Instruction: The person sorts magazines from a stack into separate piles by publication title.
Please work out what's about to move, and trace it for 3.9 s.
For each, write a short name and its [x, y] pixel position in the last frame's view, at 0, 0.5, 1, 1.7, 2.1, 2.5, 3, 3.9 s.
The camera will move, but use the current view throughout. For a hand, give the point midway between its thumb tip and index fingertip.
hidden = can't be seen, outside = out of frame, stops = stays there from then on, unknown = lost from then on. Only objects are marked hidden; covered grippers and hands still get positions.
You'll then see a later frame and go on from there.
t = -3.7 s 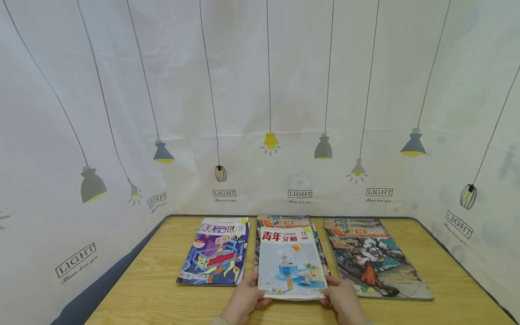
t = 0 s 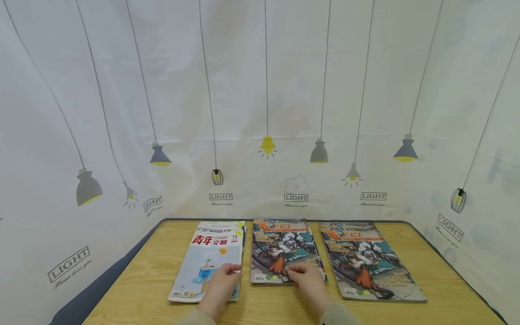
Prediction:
left hand: [243, 265] [255, 266] [255, 268] [252, 274] [249, 280] stops
right hand: [289, 265] [314, 263] [318, 269] [319, 274] [320, 280] [319, 277] [319, 278] [323, 275]

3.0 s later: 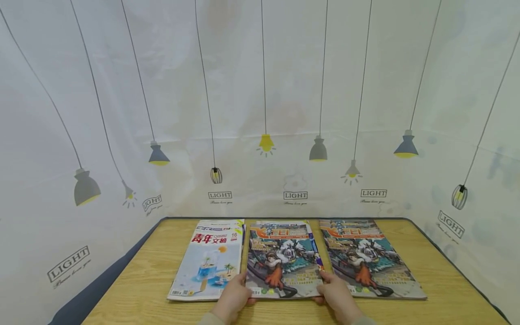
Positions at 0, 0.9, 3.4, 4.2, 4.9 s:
large comic magazine with orange title: [285, 259] [285, 258] [376, 271] stops
left hand: [248, 278] [251, 277] [311, 277] [264, 260] [263, 268]
right hand: [318, 276] [322, 273] [369, 267] [322, 259] [318, 269]

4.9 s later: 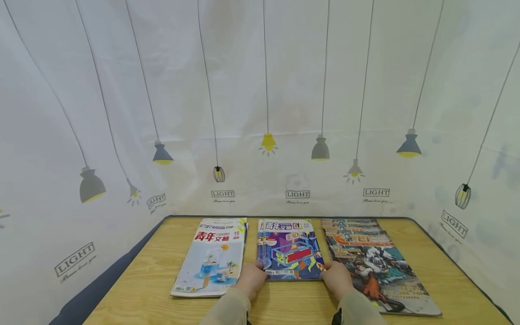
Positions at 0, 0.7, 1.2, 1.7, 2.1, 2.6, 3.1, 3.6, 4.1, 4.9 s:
purple illustrated magazine: [291, 250] [291, 250] [290, 254] [288, 262] [288, 264] [288, 264] [288, 265] [287, 264] [282, 259] [223, 260]
left hand: [265, 266] [266, 260] [263, 266] [260, 274] [261, 274] [259, 275] [258, 276] [258, 276] [249, 271] [195, 275]
right hand: [319, 268] [320, 268] [319, 272] [318, 273] [317, 274] [317, 275] [317, 278] [317, 275] [310, 270] [254, 267]

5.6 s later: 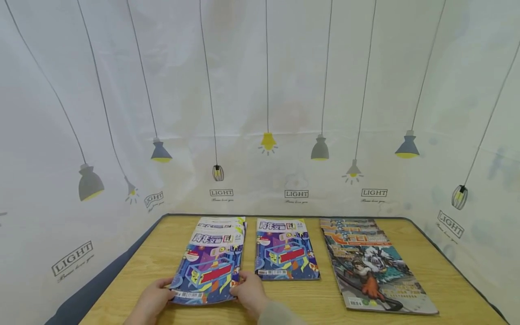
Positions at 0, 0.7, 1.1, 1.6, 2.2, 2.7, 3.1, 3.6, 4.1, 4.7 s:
left hand: [180, 281] [192, 266] [237, 261] [264, 258] [262, 263] [260, 266] [261, 263] [259, 262] [260, 264] [259, 268]
right hand: [236, 277] [248, 273] [272, 266] [302, 259] [310, 264] [310, 266] [311, 265] stops

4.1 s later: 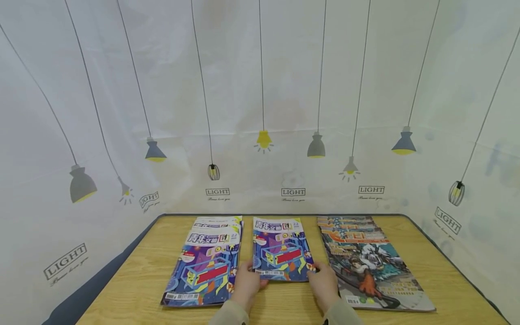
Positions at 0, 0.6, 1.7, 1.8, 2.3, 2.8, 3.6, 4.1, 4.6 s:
purple illustrated magazine: [282, 249] [282, 249] [283, 263] [283, 263] [284, 262] [273, 259] [222, 262] [206, 271] [203, 275]
left hand: [257, 264] [255, 268] [255, 275] [255, 276] [254, 275] [240, 274] [190, 283] [175, 289] [170, 292]
right hand: [311, 263] [312, 262] [315, 275] [315, 275] [317, 273] [304, 270] [255, 271] [238, 279] [232, 288]

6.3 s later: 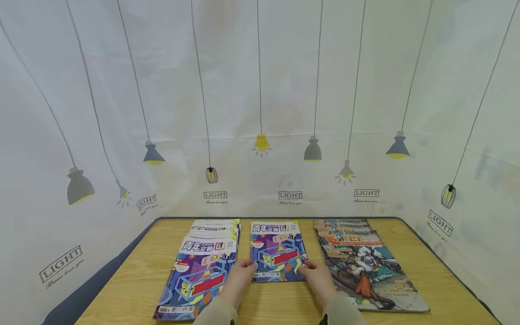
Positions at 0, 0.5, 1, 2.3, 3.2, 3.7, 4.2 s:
purple illustrated magazine: [278, 251] [278, 251] [278, 252] [278, 254] [280, 256] [274, 254] [242, 258]
left hand: [255, 257] [256, 261] [253, 264] [251, 266] [252, 270] [245, 268] [210, 276]
right hand: [301, 259] [307, 264] [307, 268] [306, 266] [310, 269] [305, 267] [273, 270]

